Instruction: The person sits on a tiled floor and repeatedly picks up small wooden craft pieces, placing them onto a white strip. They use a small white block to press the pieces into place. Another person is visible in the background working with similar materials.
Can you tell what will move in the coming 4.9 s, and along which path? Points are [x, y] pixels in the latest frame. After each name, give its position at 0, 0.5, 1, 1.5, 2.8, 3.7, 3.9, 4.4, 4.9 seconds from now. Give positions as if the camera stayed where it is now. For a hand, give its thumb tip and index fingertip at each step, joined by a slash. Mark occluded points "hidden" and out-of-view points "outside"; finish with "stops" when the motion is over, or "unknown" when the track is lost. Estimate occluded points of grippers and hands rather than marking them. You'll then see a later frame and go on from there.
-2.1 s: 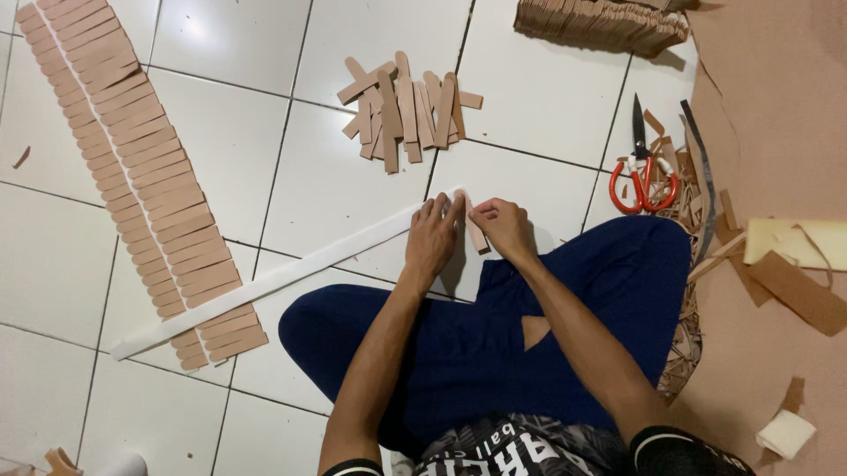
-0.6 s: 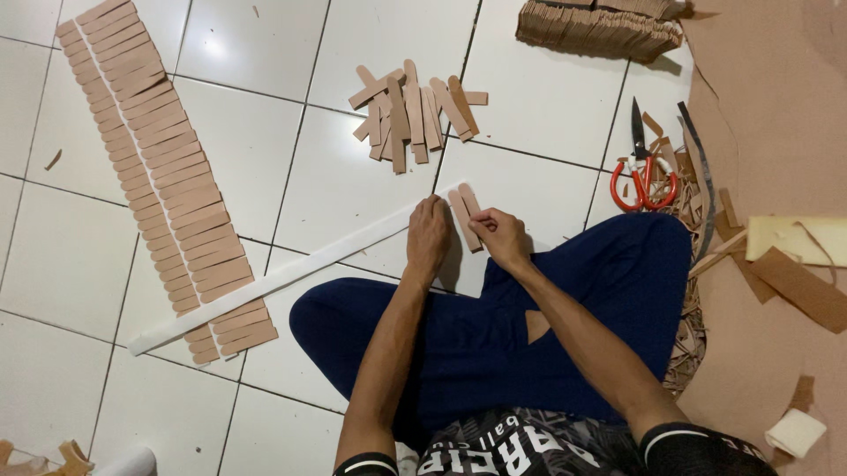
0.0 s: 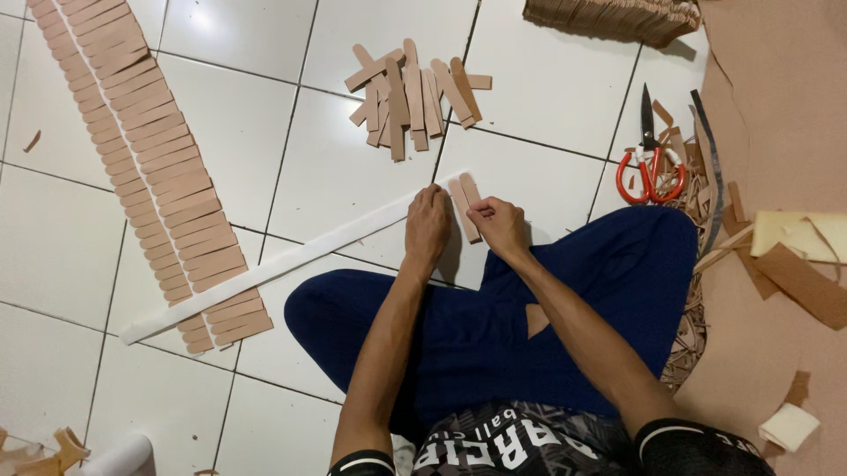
tan round-ended craft piece: hidden hidden hidden hidden [502, 177] [462, 210] [463, 210] [469, 206] [469, 206]
tan round-ended craft piece: hidden hidden hidden hidden hidden hidden hidden [474, 104] [510, 124]
left hand: [444, 206]/[443, 193] [444, 208]/[445, 195] [452, 212]/[452, 181] [456, 217]/[456, 185] [451, 215]/[447, 184] [450, 216]/[442, 187] [453, 212]/[448, 186] [454, 216]/[454, 181] [460, 214]/[460, 179]
right hand: [468, 210]/[474, 208] [470, 209]/[475, 207] [469, 210]/[476, 211] [468, 210]/[478, 211] [508, 179]/[510, 173] [469, 209]/[474, 207] [468, 208]/[474, 206] [464, 123]/[475, 113] [510, 118]/[513, 127]

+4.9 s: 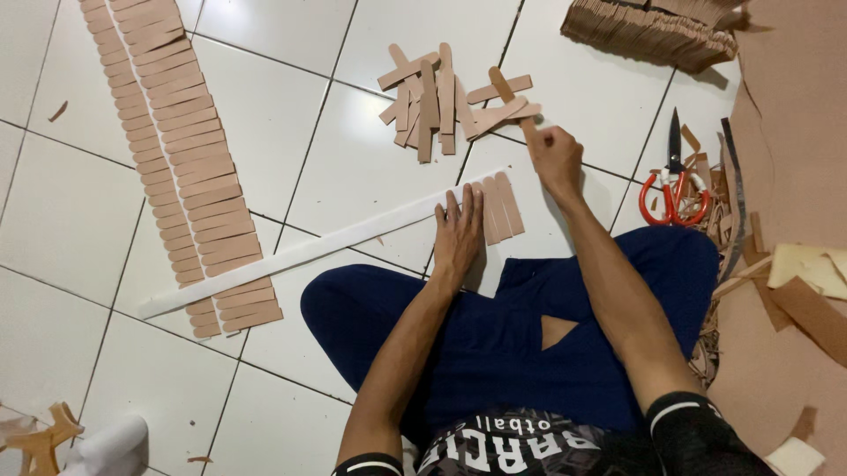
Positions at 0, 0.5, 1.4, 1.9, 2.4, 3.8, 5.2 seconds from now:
tan round-ended craft piece: [532, 136] [582, 162] [472, 222] [472, 220] [473, 221] [489, 212] [489, 212]
tan round-ended craft piece: [492, 119] [542, 163] [527, 177] [527, 177] [527, 177] [473, 223] [479, 216]
tan round-ended craft piece: [510, 114] [526, 139] [524, 145] [524, 145] [524, 145] [524, 145] [582, 169]
left hand: [473, 221]/[477, 186] [461, 206]/[457, 190] [456, 217]/[454, 202] [456, 222]/[454, 202] [461, 224]/[462, 195] [459, 219]/[459, 204] [460, 225]/[467, 191]
right hand: [533, 130]/[534, 140] [565, 179]/[578, 180] [478, 223]/[481, 220] [477, 223]/[481, 221] [486, 211]/[491, 213] [479, 222]/[482, 219] [557, 178]/[572, 176]

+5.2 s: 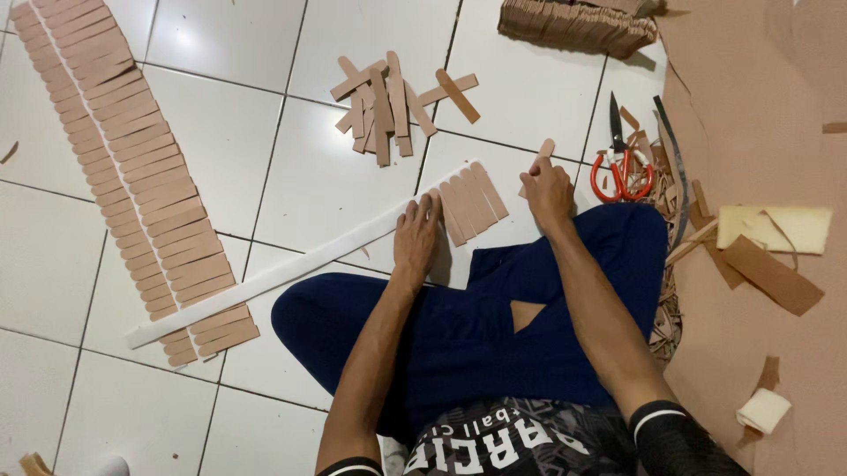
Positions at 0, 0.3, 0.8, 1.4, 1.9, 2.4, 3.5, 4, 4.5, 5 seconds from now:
long white strip: [306, 262] [309, 260] [319, 251] [322, 252] [322, 253] [322, 252] [331, 256] [332, 251] stops
tan round-ended craft piece: [490, 190] [490, 190] [502, 186] [503, 188] [503, 188] [503, 188] [514, 202] [514, 191] [514, 178] [517, 183]
tan round-ended craft piece: [479, 197] [479, 197] [490, 193] [491, 193] [491, 193] [491, 193] [502, 206] [503, 197] [502, 182] [505, 189]
tan round-ended craft piece: [468, 204] [468, 204] [481, 198] [480, 197] [480, 197] [480, 197] [491, 212] [492, 203] [492, 191] [494, 193]
tan round-ended craft piece: [459, 210] [459, 210] [470, 202] [469, 202] [469, 202] [469, 202] [479, 217] [482, 208] [480, 198] [482, 198]
tan round-ended craft piece: [450, 216] [450, 216] [458, 208] [457, 208] [457, 208] [457, 208] [467, 221] [470, 212] [470, 204] [471, 203]
tan round-ended craft piece: [541, 160] [529, 162] [496, 190] [446, 219] [448, 218] [447, 219] [454, 226] [459, 218] [459, 211] [460, 209]
craft piece with darker brown side: [458, 97] [458, 97] [458, 97] [458, 97] [458, 97] [458, 97] [516, 137] [534, 132] [474, 189] [451, 219]
right hand: [519, 171]/[533, 167] [520, 177]/[528, 175] [493, 195]/[496, 189] [450, 217]/[452, 212] [452, 216]/[456, 212] [452, 215]/[456, 212] [517, 134]/[522, 129] [525, 143]/[541, 140] [477, 200]/[482, 192] [456, 221]/[460, 216]

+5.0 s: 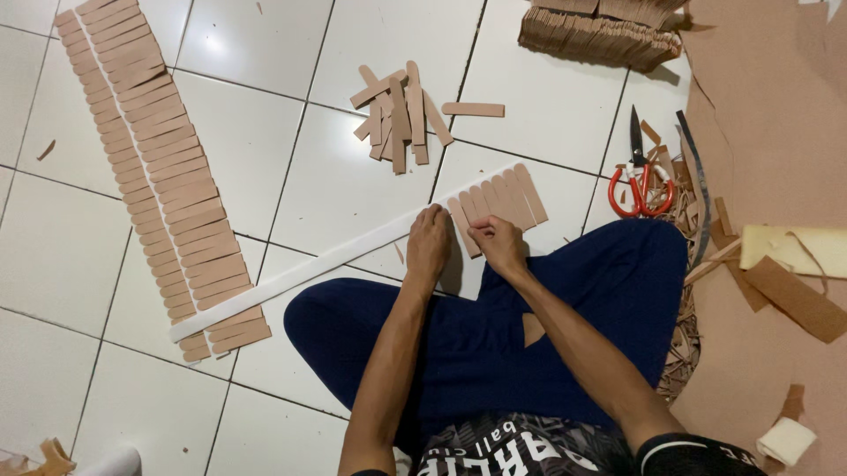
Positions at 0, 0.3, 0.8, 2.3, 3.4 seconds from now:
craft piece with darker brown side: [464, 227] [464, 227] [465, 227] [475, 219] [471, 211]
tan round-ended craft piece: [474, 108] [474, 108] [474, 108] [518, 190] [461, 221]
left hand: [444, 226]/[446, 212] [444, 229]/[445, 213] [443, 230]/[445, 212] [443, 213]/[437, 196] [439, 226]/[437, 205]
right hand: [469, 230]/[474, 225] [469, 229]/[475, 226] [468, 228]/[474, 225] [520, 198]/[522, 190] [466, 220]/[470, 217]

